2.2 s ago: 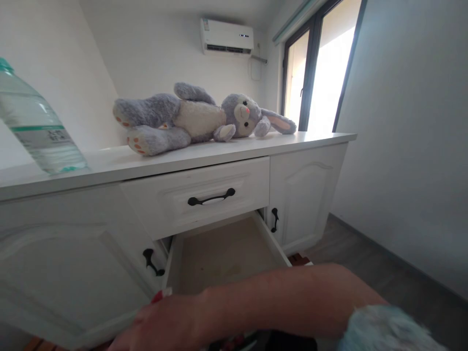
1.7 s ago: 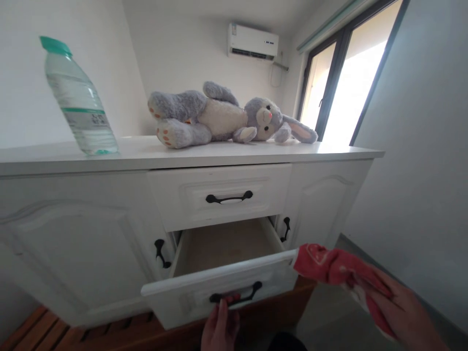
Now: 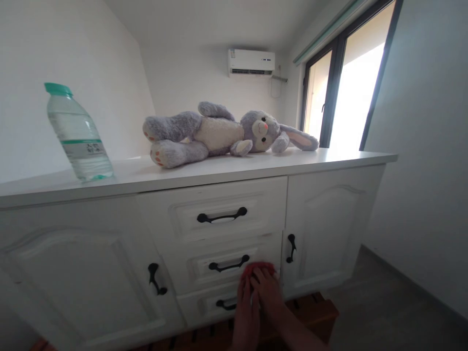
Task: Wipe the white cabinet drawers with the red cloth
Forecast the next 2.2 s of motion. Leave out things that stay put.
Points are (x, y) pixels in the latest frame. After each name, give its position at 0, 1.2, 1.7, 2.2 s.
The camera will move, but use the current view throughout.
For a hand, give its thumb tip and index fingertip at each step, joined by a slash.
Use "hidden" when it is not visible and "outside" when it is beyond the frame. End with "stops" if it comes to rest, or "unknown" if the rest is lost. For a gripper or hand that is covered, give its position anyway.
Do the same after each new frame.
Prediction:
red cloth: (259, 270) (256, 250) (229, 280) (243, 259)
left hand: (257, 294)/(253, 280) (250, 281)/(249, 261) (220, 304)/(219, 287) (209, 302)/(216, 280)
right hand: (260, 283)/(253, 281) (251, 264)/(245, 259) (218, 294)/(208, 286) (246, 269)/(240, 266)

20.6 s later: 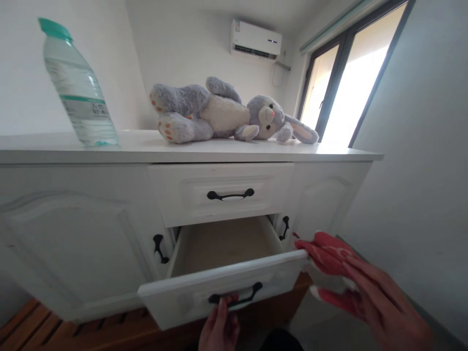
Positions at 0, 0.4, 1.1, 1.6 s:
red cloth: (335, 268) (195, 240) (263, 230) (225, 255)
right hand: (356, 290)/(343, 265) (205, 266)/(194, 256) (273, 231)/(268, 224) (230, 259)/(226, 257)

